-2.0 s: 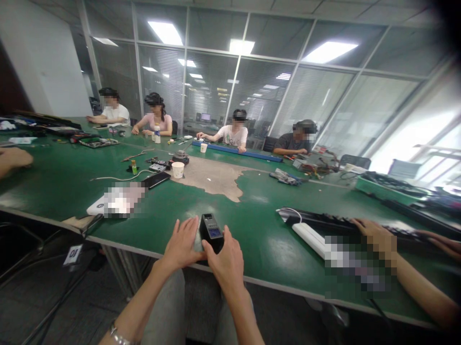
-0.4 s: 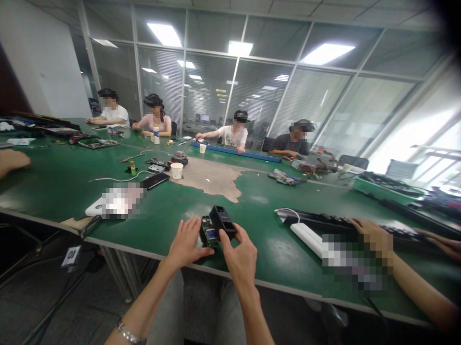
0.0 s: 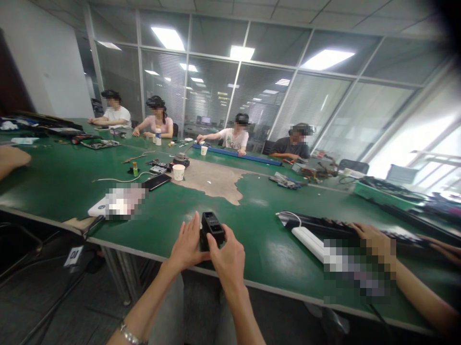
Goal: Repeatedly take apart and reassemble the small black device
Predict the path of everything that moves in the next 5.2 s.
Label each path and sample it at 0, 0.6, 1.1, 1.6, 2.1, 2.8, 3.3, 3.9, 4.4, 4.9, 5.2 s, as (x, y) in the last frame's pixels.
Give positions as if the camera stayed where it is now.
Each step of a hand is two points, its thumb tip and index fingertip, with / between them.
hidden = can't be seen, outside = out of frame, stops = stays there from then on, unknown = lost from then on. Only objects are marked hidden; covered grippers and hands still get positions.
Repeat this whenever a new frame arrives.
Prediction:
black plastic device cover: (212, 228) (212, 233) (231, 231) (228, 232) (227, 226) (212, 228) (213, 233) (219, 220) (227, 230) (230, 230) (220, 223)
left hand: (211, 251)/(198, 214) (205, 249)/(198, 214) (216, 255)/(203, 218) (217, 255)/(204, 220) (217, 255)/(205, 222) (211, 250)/(198, 214) stops
right hand: (214, 235)/(223, 225) (211, 241)/(218, 231) (232, 238)/(239, 230) (226, 242)/(243, 231) (228, 234)/(237, 228) (213, 236)/(222, 228) (212, 243)/(222, 233) (221, 232)/(229, 222) (229, 236)/(237, 229) (233, 237)/(239, 230) (225, 231)/(232, 225)

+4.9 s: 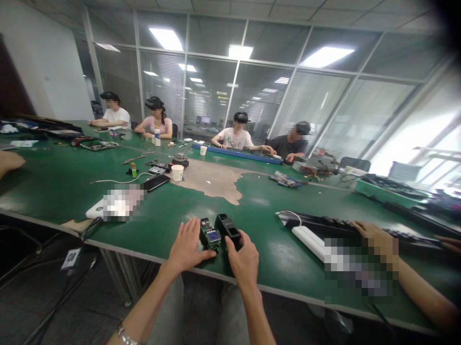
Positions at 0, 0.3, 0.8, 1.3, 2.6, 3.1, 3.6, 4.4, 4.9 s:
black plastic device cover: (228, 230) (218, 223) (210, 229) (211, 233) (225, 230) (223, 220) (210, 227) (209, 226) (224, 227)
left hand: (215, 253)/(201, 220) (214, 253)/(201, 221) (209, 251)/(196, 215) (204, 249)/(196, 214) (216, 254)/(200, 218) (215, 253)/(201, 220) (210, 249)/(198, 217) (208, 248)/(194, 214) (215, 253)/(199, 219)
right hand: (231, 237)/(237, 230) (222, 231)/(229, 225) (212, 236)/(220, 227) (210, 242)/(221, 230) (226, 238)/(240, 227) (227, 232)/(234, 225) (213, 235)/(220, 226) (211, 235)/(219, 225) (227, 233)/(234, 225)

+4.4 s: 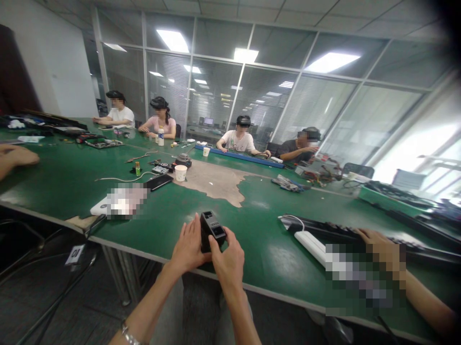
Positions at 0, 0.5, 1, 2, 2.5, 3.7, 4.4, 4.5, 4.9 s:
black plastic device cover: (213, 228) (228, 229) (229, 231) (213, 228) (213, 236) (227, 230) (231, 228) (229, 223) (218, 226)
right hand: (215, 237)/(223, 227) (232, 235)/(238, 228) (231, 238)/(243, 230) (216, 236)/(224, 228) (212, 244)/(225, 232) (230, 236)/(237, 229) (233, 235)/(238, 229) (232, 234)/(237, 229) (221, 236)/(228, 229)

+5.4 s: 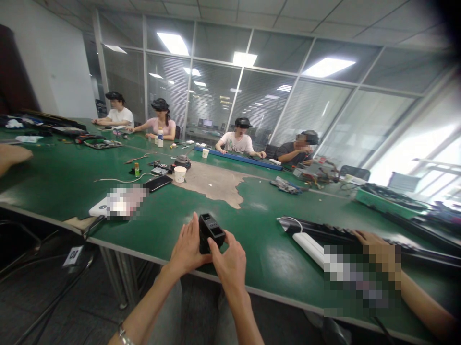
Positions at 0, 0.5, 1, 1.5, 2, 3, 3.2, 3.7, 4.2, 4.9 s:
black plastic device cover: (211, 230) (212, 237) (219, 219) (224, 230) (226, 230) (211, 237) (211, 236) (217, 219) (223, 230) (223, 223)
right hand: (214, 239)/(222, 230) (211, 247)/(225, 232) (224, 233)/(231, 223) (229, 237)/(237, 229) (229, 236)/(235, 230) (210, 246)/(222, 232) (211, 244)/(220, 233) (223, 231)/(228, 222) (227, 235)/(234, 228) (229, 234)/(233, 226)

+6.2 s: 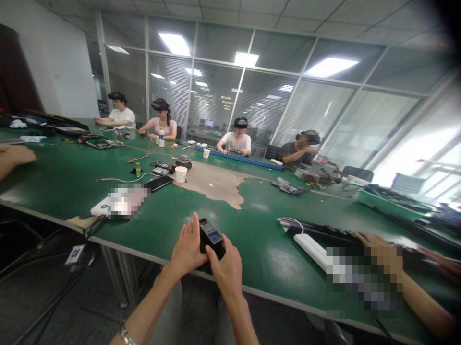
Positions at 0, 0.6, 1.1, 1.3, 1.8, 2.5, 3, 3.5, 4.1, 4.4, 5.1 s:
black plastic device cover: (212, 238) (223, 222) (223, 230) (224, 231) (227, 228) (212, 228) (212, 233) (211, 236) (212, 235) (219, 223) (225, 231)
right hand: (212, 246)/(221, 235) (228, 234)/(233, 226) (228, 238)/(234, 230) (227, 241)/(240, 231) (231, 236)/(235, 231) (216, 239)/(224, 231) (215, 244)/(220, 235) (210, 245)/(223, 233) (214, 242)/(219, 232) (225, 232)/(230, 223) (228, 239)/(241, 230)

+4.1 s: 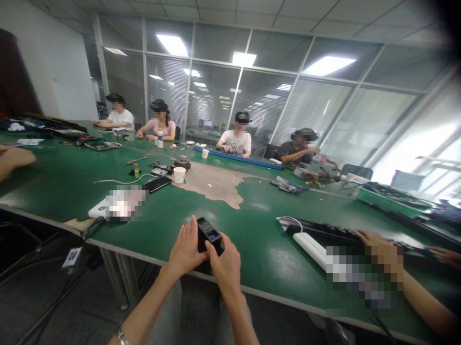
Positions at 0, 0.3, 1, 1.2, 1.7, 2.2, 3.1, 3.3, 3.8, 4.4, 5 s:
black plastic device cover: (210, 235) (217, 222) (223, 231) (223, 231) (228, 228) (217, 226) (212, 238) (210, 238) (212, 233) (223, 228) (221, 229)
right hand: (212, 242)/(217, 232) (223, 232)/(227, 223) (226, 238)/(239, 230) (226, 238)/(238, 230) (231, 237)/(235, 231) (224, 232)/(227, 227) (210, 246)/(224, 231) (210, 248)/(222, 233) (215, 241)/(221, 232) (229, 232)/(232, 226) (226, 237)/(237, 227)

